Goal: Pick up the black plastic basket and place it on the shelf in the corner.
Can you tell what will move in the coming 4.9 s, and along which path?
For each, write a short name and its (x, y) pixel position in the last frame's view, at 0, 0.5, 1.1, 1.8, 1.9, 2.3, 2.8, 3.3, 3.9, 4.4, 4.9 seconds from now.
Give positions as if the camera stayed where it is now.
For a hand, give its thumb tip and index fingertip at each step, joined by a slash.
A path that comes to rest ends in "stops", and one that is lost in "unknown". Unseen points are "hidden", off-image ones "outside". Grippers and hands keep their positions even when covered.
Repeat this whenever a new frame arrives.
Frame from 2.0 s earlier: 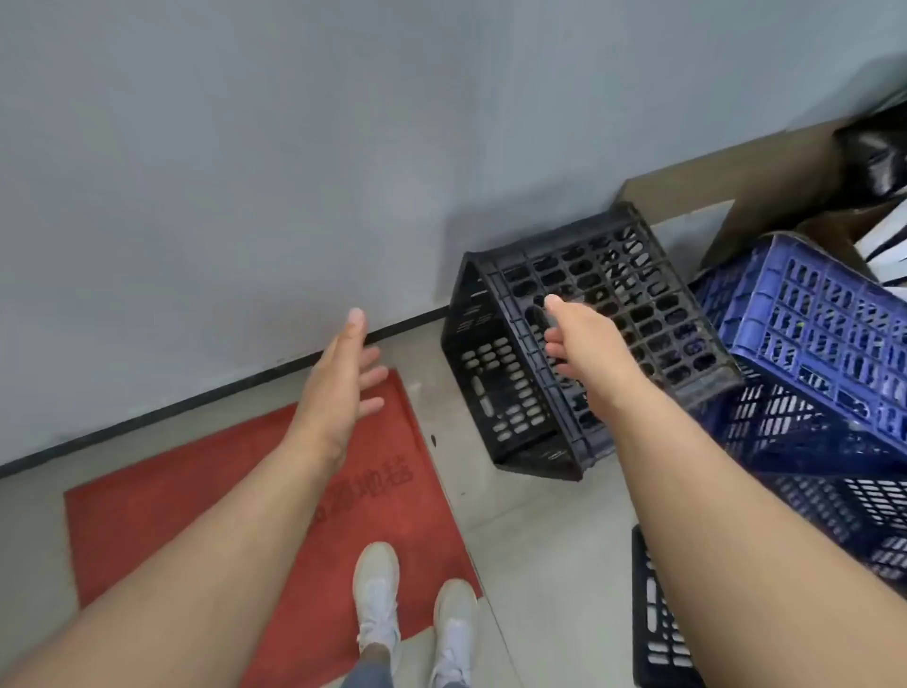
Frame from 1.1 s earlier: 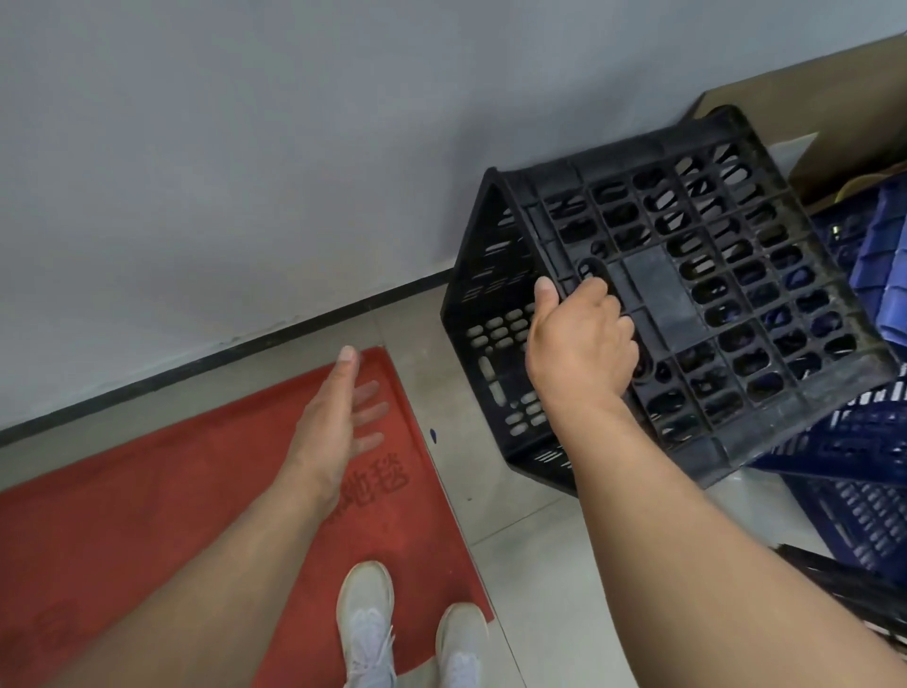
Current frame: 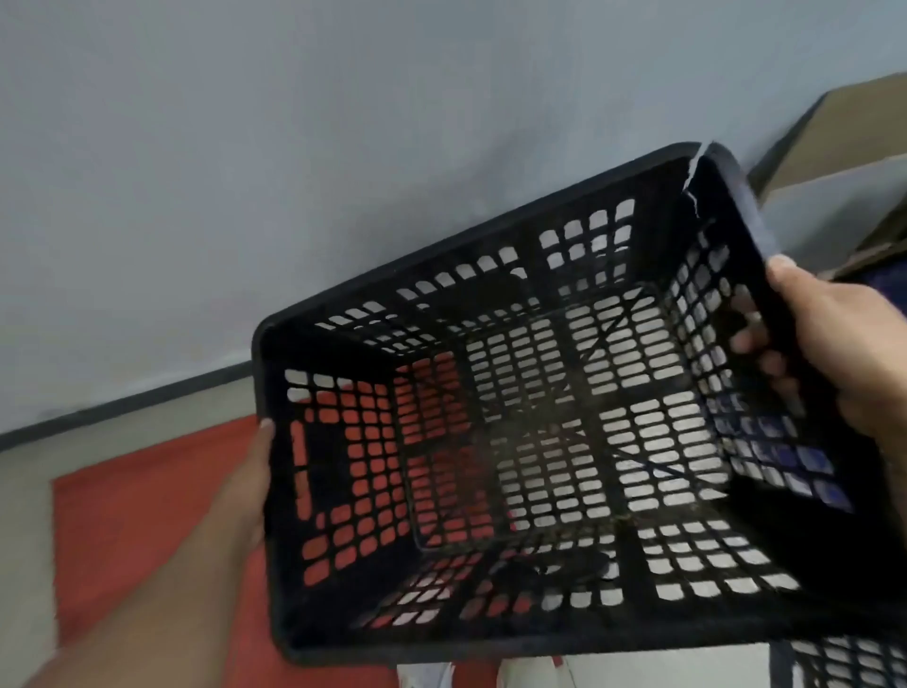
black plastic basket with cracked corner: (553, 426) (381, 482) outside outside outside outside outside outside outside outside outside
left hand: (274, 418)/(310, 443) (68, 594)/(73, 579) outside unknown
right hand: (766, 250)/(726, 306) (581, 323)/(568, 356) outside outside outside outside outside outside outside outside outside

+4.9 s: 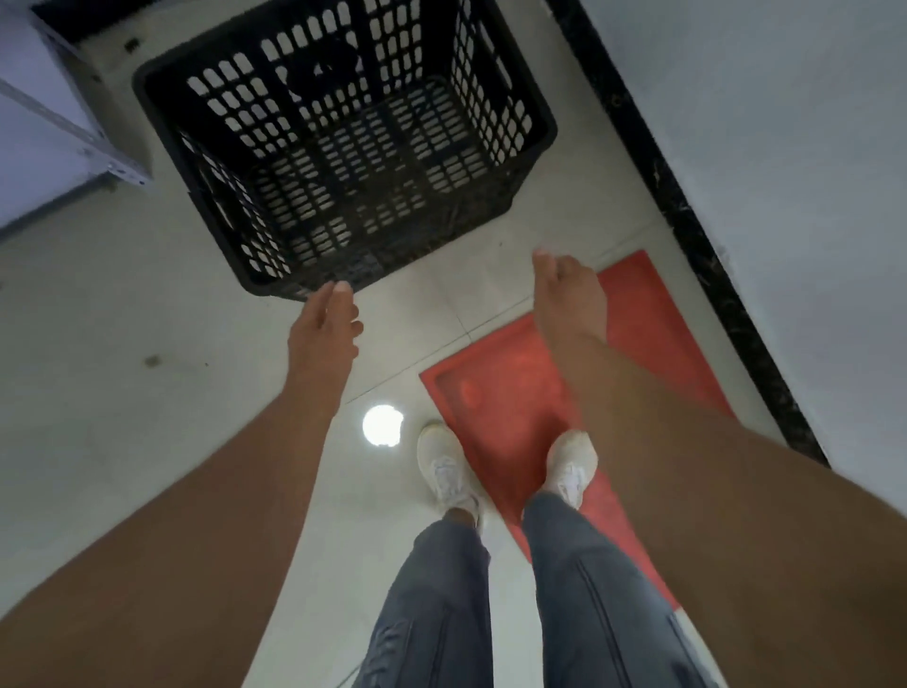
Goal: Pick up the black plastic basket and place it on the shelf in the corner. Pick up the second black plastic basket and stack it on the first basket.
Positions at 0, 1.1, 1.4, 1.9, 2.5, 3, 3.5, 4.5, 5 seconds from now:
left hand: (342, 286)/(342, 287) outside outside outside outside outside outside outside (705, 540)/(676, 518)
right hand: (544, 247)/(542, 266) outside outside outside outside outside outside outside outside

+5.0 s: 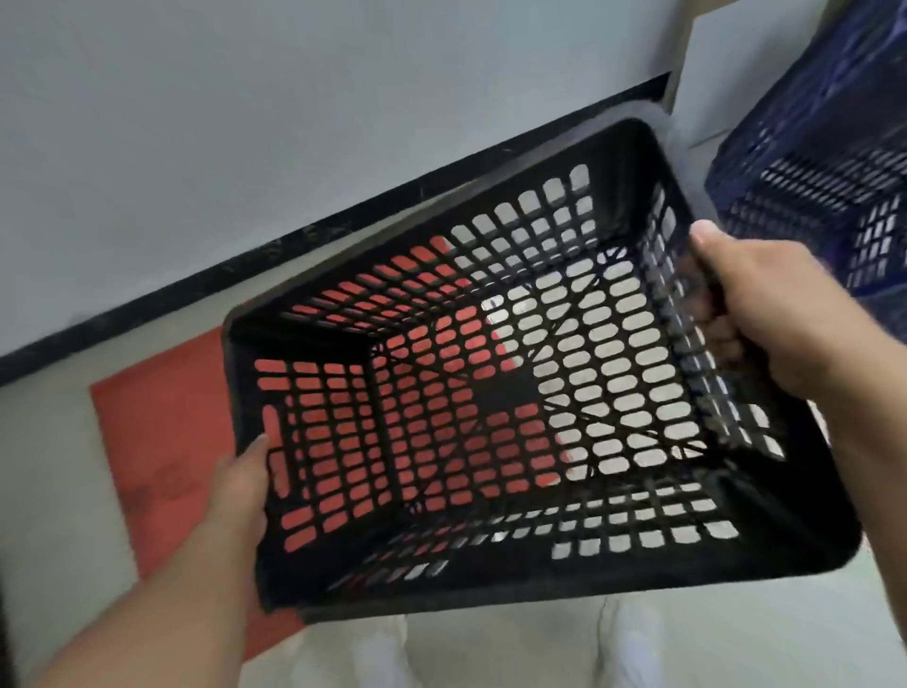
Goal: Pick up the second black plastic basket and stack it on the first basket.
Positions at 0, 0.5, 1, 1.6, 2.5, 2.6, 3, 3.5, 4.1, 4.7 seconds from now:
black plastic basket with chipped rim: (531, 383) (302, 405) (291, 405) (303, 405) (299, 408) (288, 412) (184, 459) outside hidden hidden
left hand: (264, 432)/(265, 448) (60, 460)/(75, 467) (62, 456)/(99, 457) (77, 476)/(122, 475) (69, 475)/(115, 477) (55, 487)/(98, 488) outside unknown
right hand: (688, 223)/(680, 285) (459, 290)/(457, 308) (434, 307)/(428, 330) (439, 304)/(435, 325) (434, 301)/(428, 320) (427, 300)/(421, 318) (349, 271)/(345, 299) outside unknown

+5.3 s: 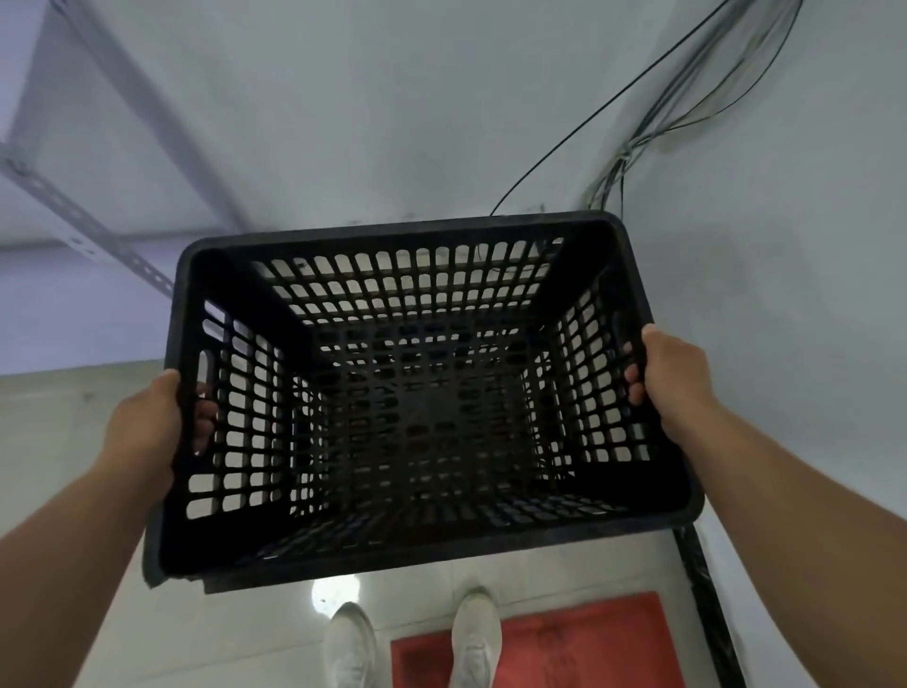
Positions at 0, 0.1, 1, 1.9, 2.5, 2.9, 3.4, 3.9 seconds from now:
right hand: (645, 333)/(621, 354) (642, 336)/(619, 356) (639, 340)/(616, 361) (634, 349)/(607, 371) (643, 336)/(619, 355) (641, 351)/(618, 374) (638, 345)/(612, 370) (639, 337)/(613, 359)

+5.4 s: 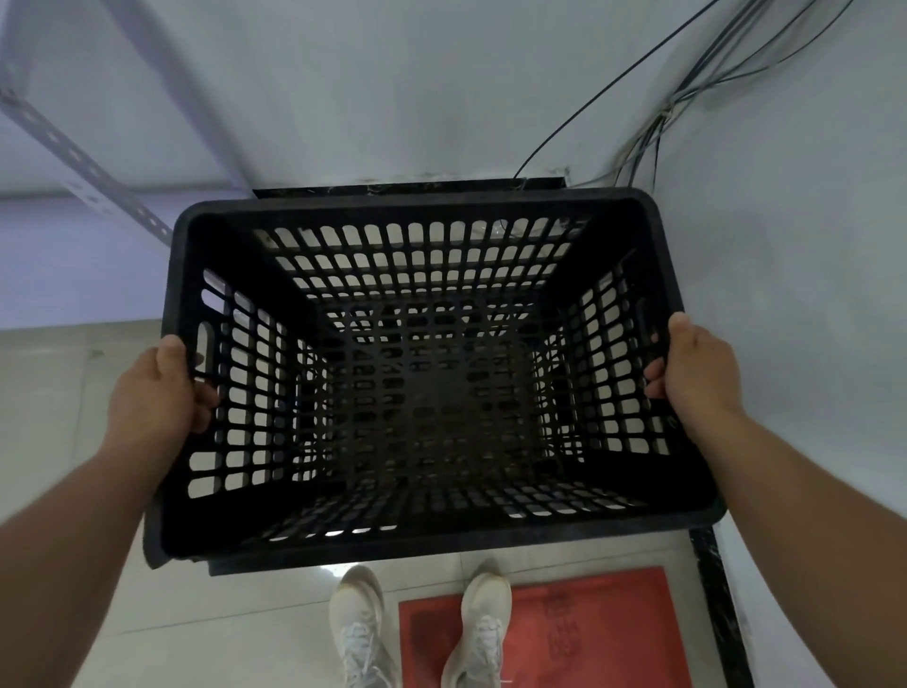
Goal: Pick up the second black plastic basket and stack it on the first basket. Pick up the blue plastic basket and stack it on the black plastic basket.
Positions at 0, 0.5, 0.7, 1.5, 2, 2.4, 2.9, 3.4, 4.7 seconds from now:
black plastic basket with chipped rim: (432, 380) (435, 383) (436, 371) (427, 340) (427, 340) (427, 340) (427, 340) (427, 340) hidden
left hand: (168, 334)/(200, 360) (165, 337)/(194, 370) (166, 344)/(153, 356) (246, 612)/(199, 494) unknown
right hand: (683, 313)/(650, 347) (686, 314)/(658, 349) (680, 315)/(691, 333) (730, 502)/(698, 483) outside unknown

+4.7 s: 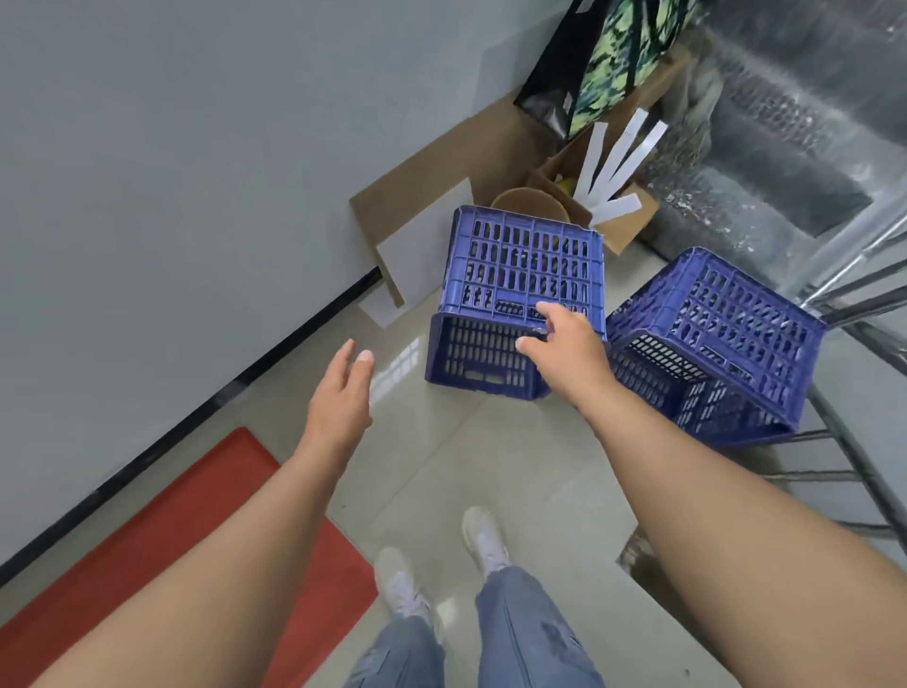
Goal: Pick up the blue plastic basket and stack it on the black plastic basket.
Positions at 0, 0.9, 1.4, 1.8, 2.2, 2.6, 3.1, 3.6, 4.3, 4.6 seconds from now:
blue plastic basket: (517, 298) (531, 282) (528, 284) (481, 325) (391, 416) (329, 487) (233, 571) (226, 600) (234, 589) (224, 597)
left hand: (363, 350)/(347, 332) (410, 370)/(404, 367) (376, 397)/(372, 395) (305, 458)/(306, 452) (201, 577)/(204, 573) outside outside outside outside outside
right hand: (519, 333)/(537, 297) (494, 323)/(499, 307) (467, 322)/(483, 314) (400, 355)/(423, 351) (291, 394)/(325, 404) (219, 431)/(239, 457) (211, 486)/(214, 504) (219, 520)/(224, 537) (217, 545)/(214, 559) (199, 549)/(201, 560)

